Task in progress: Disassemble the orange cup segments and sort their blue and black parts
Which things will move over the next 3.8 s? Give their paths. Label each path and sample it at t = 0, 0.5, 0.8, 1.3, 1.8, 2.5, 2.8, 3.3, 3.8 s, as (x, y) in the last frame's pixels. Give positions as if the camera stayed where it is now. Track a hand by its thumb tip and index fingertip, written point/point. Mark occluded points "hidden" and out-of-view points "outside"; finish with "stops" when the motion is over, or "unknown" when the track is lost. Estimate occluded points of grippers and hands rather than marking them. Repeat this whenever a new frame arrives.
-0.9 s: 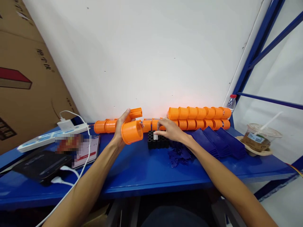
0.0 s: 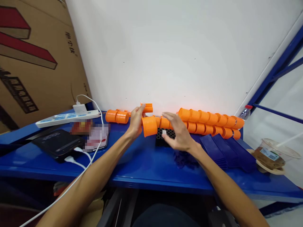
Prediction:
orange cup segment: (151, 109) (153, 101) (132, 118) stops
orange cup segment: (184, 115) (184, 115) (184, 115) (184, 115) (180, 113) (172, 109) (157, 131) (155, 144) (142, 128)
small white-edged strip: hidden hidden hidden hidden hidden hidden (159, 108) (169, 119) (180, 116)
right hand: (164, 132)/(159, 116) (151, 109)/(151, 96) (131, 124)/(133, 116) (128, 123)/(129, 116) (169, 110)/(164, 101) (176, 118)/(168, 102) (157, 136)/(154, 124) (171, 120)/(176, 124) (181, 117)/(186, 123)

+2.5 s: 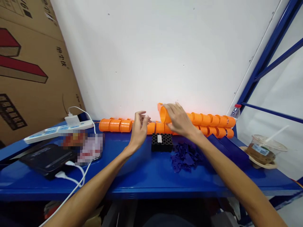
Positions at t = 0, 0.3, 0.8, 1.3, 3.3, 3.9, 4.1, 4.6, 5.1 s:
orange cup segment: (165, 114) (150, 137) (149, 151) (136, 136) (144, 135) (132, 106) (112, 106) (101, 111) (101, 112)
small white-edged strip: hidden (151, 114) (162, 124) (172, 121) hidden hidden hidden hidden hidden
right hand: (169, 122)/(161, 108) (151, 143)/(147, 131) (164, 125)/(169, 129) (173, 122)/(178, 127) (151, 148)/(143, 128) (132, 114)/(133, 102) (116, 111)/(117, 104) (107, 114)/(107, 108) (106, 117)/(107, 108)

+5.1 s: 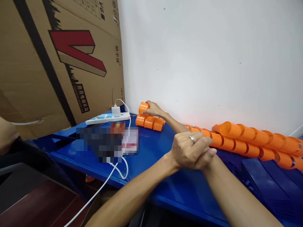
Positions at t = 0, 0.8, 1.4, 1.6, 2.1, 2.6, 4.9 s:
orange cup segment: (185, 134) (185, 134) (185, 134) (185, 134) (184, 122) (196, 155) (187, 137)
small white-edged strip: hidden hidden hidden hidden (186, 106) (200, 121) hidden
left hand: (215, 152)/(213, 145) (200, 134)/(203, 133) (185, 122)/(187, 123) (181, 119)/(181, 120) (172, 108)/(168, 108) (201, 120)/(191, 134) (178, 109)/(181, 117)
right hand: (143, 113)/(144, 105) (213, 116)/(208, 109) (202, 129)/(198, 114) (181, 137)/(179, 129) (178, 133)/(173, 112) (200, 137)/(198, 133) (195, 151)/(194, 150)

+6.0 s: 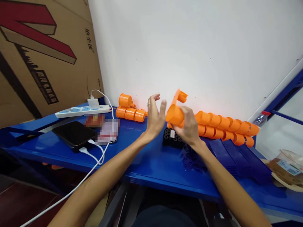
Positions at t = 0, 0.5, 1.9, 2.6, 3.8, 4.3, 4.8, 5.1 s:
orange cup segment: (175, 113) (138, 98) (134, 103) stops
orange cup segment: (172, 123) (172, 123) (172, 123) (171, 116) (163, 140) (165, 134) (159, 127) (156, 123)
small white-edged strip: hidden hidden hidden hidden (180, 120) (190, 117) hidden hidden
left hand: (166, 101)/(163, 99) (194, 155)/(195, 138) (171, 121)/(173, 110) (161, 108)/(160, 101) (180, 121)/(175, 128) (174, 110)/(169, 118) unknown
right hand: (173, 121)/(175, 106) (137, 104)/(140, 97) (195, 114)/(190, 105) (171, 123)/(170, 116) (180, 122)/(184, 124) (192, 120)/(198, 123) (167, 138)/(174, 134) (166, 138)/(172, 135)

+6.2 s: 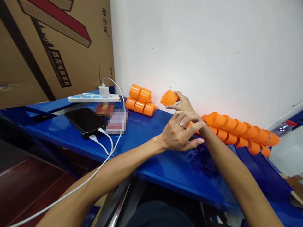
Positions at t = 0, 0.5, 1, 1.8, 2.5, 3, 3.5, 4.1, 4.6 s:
orange cup segment: (169, 98) (150, 96) (149, 97) (165, 113) (170, 113) (167, 113) (157, 113) stops
left hand: (202, 142)/(206, 126) (203, 141)/(206, 125) (202, 138)/(205, 123) (200, 130)/(202, 119) (204, 140)/(207, 133) (205, 141)/(208, 132) (204, 141)/(207, 133) (199, 132)/(207, 127) (190, 121)/(194, 114)
right hand: (167, 105)/(170, 96) (153, 102)/(155, 95) (150, 101)/(155, 94) (201, 95)/(202, 91) (166, 114)/(168, 112) (166, 117)/(165, 110) (156, 118)/(157, 109) (176, 109)/(175, 100) (216, 125)/(210, 109)

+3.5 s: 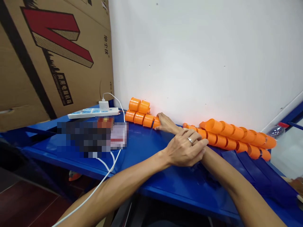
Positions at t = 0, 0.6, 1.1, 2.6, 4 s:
orange cup segment: (214, 126) (214, 126) (209, 126) (164, 131) (167, 130)
left hand: (203, 150)/(206, 141) (198, 141)/(205, 136) (189, 130)/(192, 124) (173, 108)/(172, 119) (170, 107)/(169, 117)
right hand: (155, 129)/(156, 119) (174, 118)/(173, 110) (214, 131)/(206, 116) (210, 126)/(213, 131) (189, 137)/(186, 127)

